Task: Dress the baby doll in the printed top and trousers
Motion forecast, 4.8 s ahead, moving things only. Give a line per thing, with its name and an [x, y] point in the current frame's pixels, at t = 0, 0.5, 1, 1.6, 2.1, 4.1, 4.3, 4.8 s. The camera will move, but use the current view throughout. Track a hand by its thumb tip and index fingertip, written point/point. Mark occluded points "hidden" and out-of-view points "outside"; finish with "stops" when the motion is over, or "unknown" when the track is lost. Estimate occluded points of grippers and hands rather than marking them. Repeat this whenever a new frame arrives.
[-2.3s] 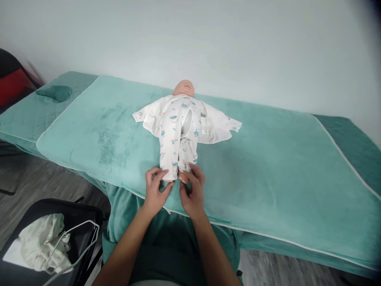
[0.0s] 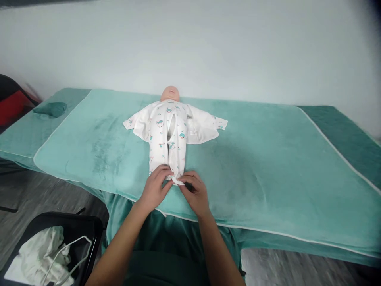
white printed baby trousers: [168, 141] [168, 142] [164, 141] [157, 136] [156, 136] [167, 143] [164, 148] [164, 148]
left hand: [173, 180]/[174, 175] [167, 184]/[172, 182] [173, 161]/[177, 153] [155, 116]/[157, 111] [153, 117]/[156, 114] [155, 143]/[158, 142] [150, 143]/[154, 142] [149, 143]/[151, 149]
right hand: [180, 182]/[177, 180] [180, 184]/[184, 186] [179, 188]/[180, 193] [171, 106]/[171, 106] [161, 104]/[164, 104] [176, 146]/[174, 141] [189, 147]/[184, 148] [191, 154]/[188, 155]

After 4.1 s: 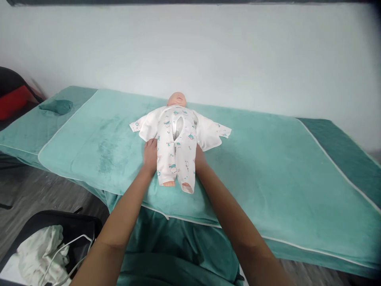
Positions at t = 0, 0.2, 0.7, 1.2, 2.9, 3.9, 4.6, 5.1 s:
white printed baby top: [178, 124] [178, 125] [177, 125] [177, 126] [172, 128] [174, 126] [176, 132] [175, 134]
left hand: [161, 147]/[164, 145] [156, 145]/[160, 145] [155, 146]/[157, 152] [144, 137]/[138, 134] [144, 137]/[144, 136] [163, 134]/[169, 134] [168, 119]/[166, 112] [168, 106]/[169, 109]
right hand: [181, 150]/[180, 145] [194, 151]/[189, 152] [196, 159]/[193, 160] [216, 146]/[221, 142] unknown

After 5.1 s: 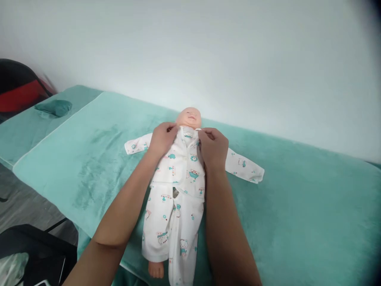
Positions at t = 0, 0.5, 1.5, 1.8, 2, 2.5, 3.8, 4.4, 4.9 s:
left hand: [175, 127]/[177, 131] [188, 122]/[188, 127] [189, 125]/[193, 123] [190, 125]/[193, 123] [190, 125]/[192, 124] [190, 125]/[192, 127] [184, 129]/[192, 126] [180, 137]/[185, 138] [185, 139]/[183, 142]
right hand: [199, 133]/[197, 134] [198, 127]/[197, 128] [196, 131]/[194, 129] [197, 132]/[195, 131] [197, 131]/[195, 131] [195, 131]/[191, 132] [193, 134]/[195, 128] [184, 148]/[196, 153] [190, 140]/[192, 147]

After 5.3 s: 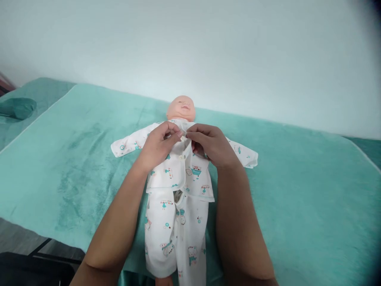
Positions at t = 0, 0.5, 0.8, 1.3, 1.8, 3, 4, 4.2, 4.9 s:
left hand: [182, 133]/[180, 136] [181, 135]/[179, 135] [181, 135]/[180, 135] [184, 138]/[183, 135] [177, 140]/[178, 132] [177, 134]/[177, 132] [180, 163]/[177, 163] [182, 165]/[178, 164] [186, 165]/[181, 165]
right hand: [185, 134]/[189, 142] [183, 134]/[186, 141] [184, 134]/[186, 139] [181, 146]/[185, 138] [179, 146]/[186, 136] [182, 137]/[185, 136] [184, 167]/[187, 172] [188, 166]/[200, 175] [186, 163]/[192, 178]

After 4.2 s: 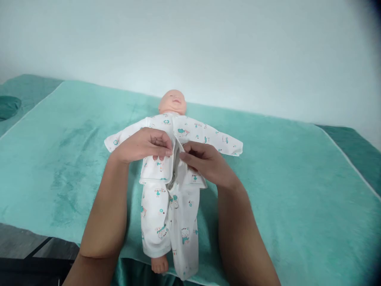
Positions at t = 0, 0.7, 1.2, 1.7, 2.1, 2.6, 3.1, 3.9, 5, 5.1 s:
left hand: [173, 154]/[170, 153] [177, 153]/[172, 154] [178, 153]/[171, 152] [169, 156]/[173, 151] [165, 158]/[170, 151] [169, 156]/[169, 148] [171, 165]/[174, 160] [160, 121]/[163, 116] [112, 147]/[112, 137] [109, 145]/[112, 135]
right hand: [178, 154]/[190, 162] [177, 151]/[182, 166] [173, 158]/[178, 154] [171, 156]/[179, 153] [172, 157]/[180, 153] [171, 158]/[180, 154] [177, 152]/[182, 151] [186, 131]/[185, 120] [230, 149]/[234, 144] [230, 148]/[232, 143]

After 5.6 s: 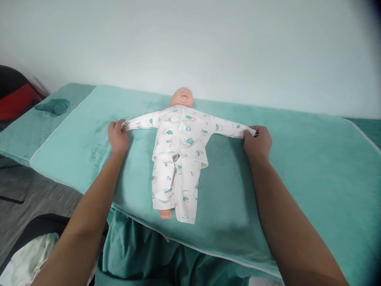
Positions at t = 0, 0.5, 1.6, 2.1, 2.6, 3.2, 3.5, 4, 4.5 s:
left hand: [122, 128]/[125, 121] [129, 133]/[132, 123] [128, 132]/[132, 124] [124, 132]/[125, 120] [126, 158]/[128, 148] [156, 208]/[158, 196] [155, 208]/[155, 201] [154, 212]/[157, 205] [173, 224]/[179, 216]
right hand: [247, 132]/[248, 130] [238, 132]/[238, 124] [184, 114]/[180, 107] [183, 192]/[184, 173] [171, 209]/[165, 201] [163, 215]/[157, 214] [169, 220]/[162, 211] [189, 231]/[189, 236] [184, 231]/[186, 230]

